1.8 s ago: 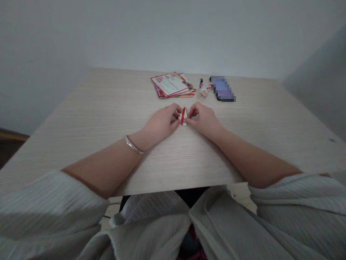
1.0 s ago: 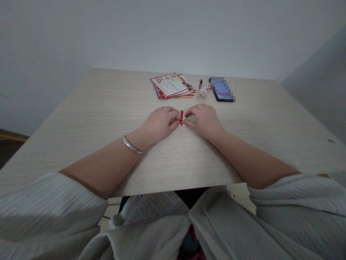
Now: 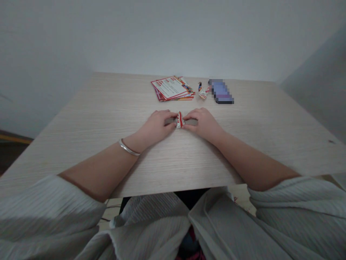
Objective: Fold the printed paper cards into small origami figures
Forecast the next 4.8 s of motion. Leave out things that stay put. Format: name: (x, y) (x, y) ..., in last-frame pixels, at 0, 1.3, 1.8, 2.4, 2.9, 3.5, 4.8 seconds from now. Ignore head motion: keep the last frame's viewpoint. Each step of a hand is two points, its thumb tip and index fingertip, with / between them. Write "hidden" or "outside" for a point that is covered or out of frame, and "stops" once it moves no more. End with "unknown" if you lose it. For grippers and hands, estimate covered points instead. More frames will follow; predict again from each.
left hand: (176, 124)/(180, 119) (181, 127)/(181, 120) (180, 126)/(180, 119) (181, 127)/(185, 121) (183, 124)/(184, 119) (179, 124)/(178, 123) (180, 117)/(177, 120)
right hand: (180, 126)/(181, 122) (181, 129)/(181, 125) (181, 128)/(181, 126) (183, 127)/(185, 127) (183, 124)/(183, 124) (183, 123)/(184, 123) (178, 129)/(184, 132)

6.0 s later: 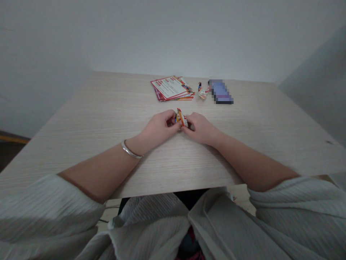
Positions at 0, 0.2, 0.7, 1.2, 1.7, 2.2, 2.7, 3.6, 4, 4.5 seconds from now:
red and white origami crane: (181, 119) (181, 122) (183, 120) (181, 123) (180, 127) (181, 127) (181, 127) (179, 128) (178, 127) (177, 125)
left hand: (182, 124)/(176, 126) (181, 120)/(175, 126) (183, 121)/(185, 111) (184, 123)/(178, 121) (186, 126)/(178, 125) (187, 128)/(184, 129) (187, 127)/(182, 129) (186, 126)/(179, 131) (185, 125)/(178, 129) (183, 123)/(179, 125)
right hand: (180, 127)/(183, 129) (180, 128)/(184, 129) (182, 123)/(183, 128) (183, 123)/(181, 124) (186, 124)/(184, 121) (189, 125)/(188, 124) (189, 123)/(187, 125) (184, 125)/(188, 129) (184, 126)/(187, 129) (183, 124)/(186, 126)

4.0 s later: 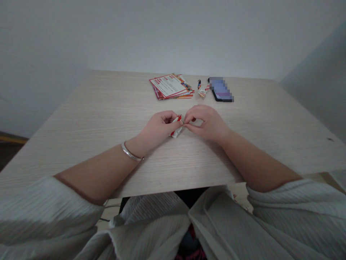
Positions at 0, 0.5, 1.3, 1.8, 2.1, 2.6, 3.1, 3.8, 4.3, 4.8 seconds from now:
red and white origami crane: (177, 126) (176, 125) (176, 122) (180, 121) (180, 122) (183, 117) (184, 117) (182, 119) (183, 118) (182, 113)
left hand: (185, 124)/(177, 128) (182, 122)/(178, 124) (182, 120)/(178, 124) (183, 125)/(180, 126) (179, 125)/(178, 125) (183, 125)/(175, 113) (183, 126)/(177, 120) (179, 120)/(177, 118) (181, 118)/(180, 119) (181, 114)/(178, 117)
right hand: (183, 125)/(187, 128) (182, 123)/(185, 125) (182, 124)/(184, 124) (183, 124)/(188, 124) (181, 127)/(186, 124) (185, 123)/(191, 122) (179, 126)/(184, 123) (184, 116)/(186, 115) (184, 117)/(188, 118) (182, 114)/(188, 116)

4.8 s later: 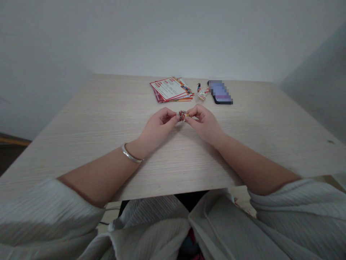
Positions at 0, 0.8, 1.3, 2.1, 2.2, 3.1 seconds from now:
red and white origami crane: (182, 116) (181, 118) (183, 117) (183, 109) stops
left hand: (181, 117)/(178, 120) (181, 117)/(178, 121) (180, 118)/(178, 120) (180, 110)/(180, 112) (181, 109)/(180, 111) (183, 103)/(179, 110)
right hand: (182, 117)/(189, 118) (182, 118)/(187, 117) (179, 116)/(185, 117) (181, 107)/(189, 114) (181, 107)/(188, 113) (183, 106)/(185, 112)

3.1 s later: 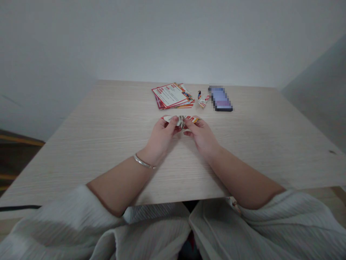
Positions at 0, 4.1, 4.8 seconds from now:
left hand: (181, 115)/(178, 120) (174, 109)/(176, 122) (170, 109)/(172, 121)
right hand: (181, 118)/(184, 123) (184, 118)/(185, 122) (195, 117)/(192, 120)

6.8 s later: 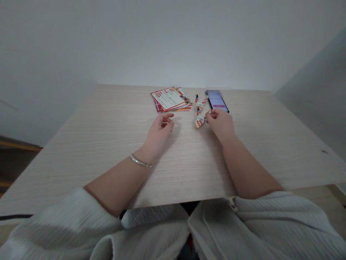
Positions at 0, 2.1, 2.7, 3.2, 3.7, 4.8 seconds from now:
red and white origami crane: (201, 117) (202, 107) stops
square printed paper card: (169, 98) hidden (178, 137) (175, 143) (169, 133) (177, 131)
right hand: (205, 114)/(206, 118) (192, 124)/(189, 113) (188, 128)/(186, 117) (182, 139)/(176, 130) (187, 146)/(173, 138) (183, 130)/(185, 131)

